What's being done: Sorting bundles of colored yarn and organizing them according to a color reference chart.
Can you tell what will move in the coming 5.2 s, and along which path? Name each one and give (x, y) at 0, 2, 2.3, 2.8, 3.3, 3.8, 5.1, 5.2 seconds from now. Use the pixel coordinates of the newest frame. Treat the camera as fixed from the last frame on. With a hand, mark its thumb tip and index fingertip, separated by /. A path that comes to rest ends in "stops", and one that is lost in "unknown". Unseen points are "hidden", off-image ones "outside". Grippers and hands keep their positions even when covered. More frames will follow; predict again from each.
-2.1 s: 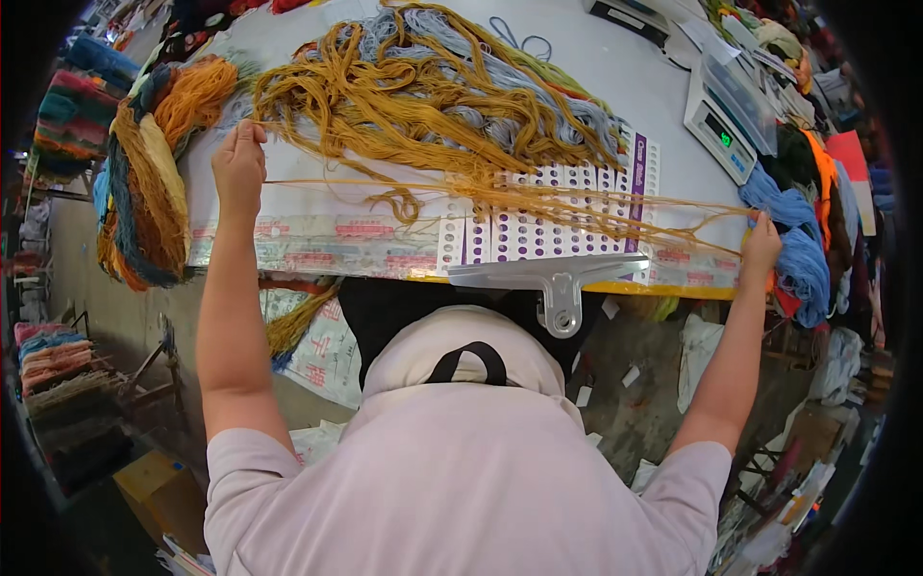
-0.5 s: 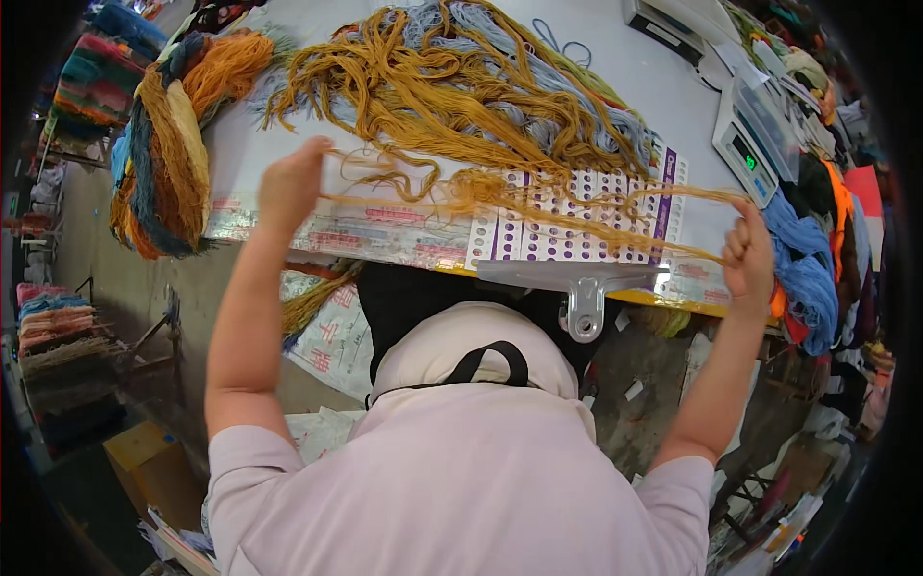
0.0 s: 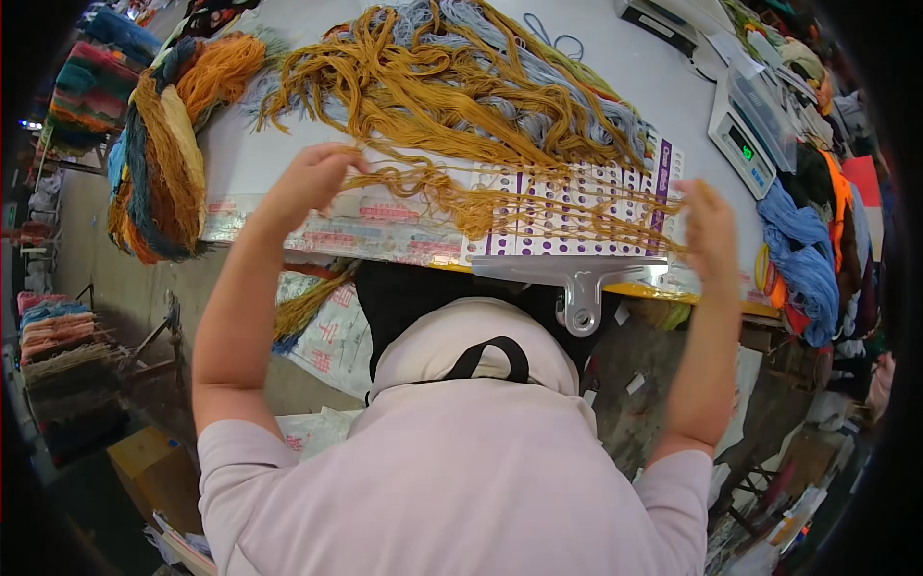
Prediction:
mustard yellow yarn strand bunch: (519, 209) (768, 263) (664, 196) (701, 184) (831, 293) (677, 168) (605, 162) (606, 163)
left hand: (352, 162)/(358, 167) (236, 108)/(260, 52) (631, 133)/(654, 125) (525, 143)/(511, 160) (329, 48)/(339, 40) (572, 180)/(570, 175) (540, 129)/(539, 119) (544, 131)/(543, 120)
right hand: (681, 185)/(669, 184) (789, 209)/(791, 204) (665, 161)/(665, 162) (845, 229)/(839, 241) unknown

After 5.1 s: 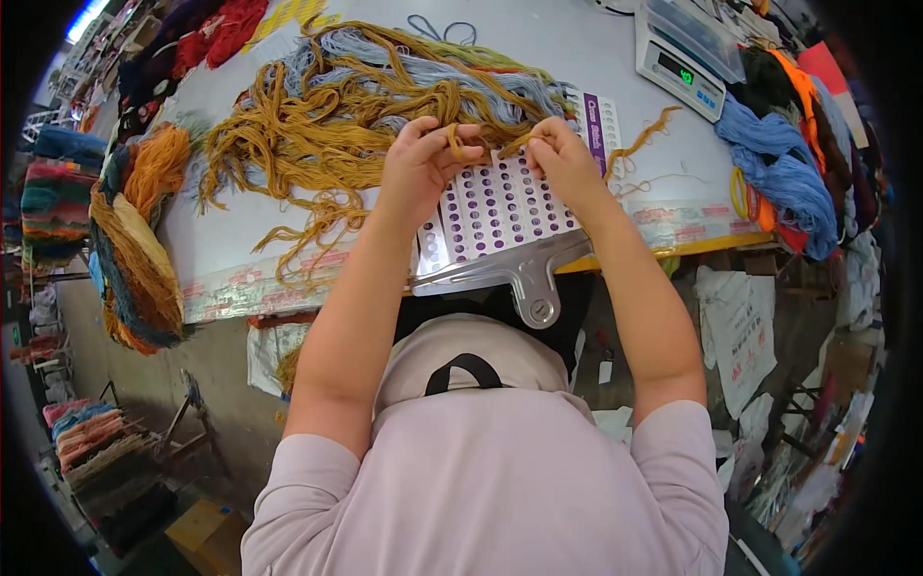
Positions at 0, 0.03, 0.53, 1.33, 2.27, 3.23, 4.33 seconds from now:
mustard yellow yarn strand bunch: (522, 141) (522, 142) (518, 144) (511, 150) (520, 146) (422, 175) (397, 144)
left hand: (441, 132)/(439, 122) (445, 133)/(443, 122) (454, 143)/(444, 124) (432, 127)/(425, 123) (502, 170)/(500, 120) (314, 190)/(321, 186) (485, 169)/(480, 159)

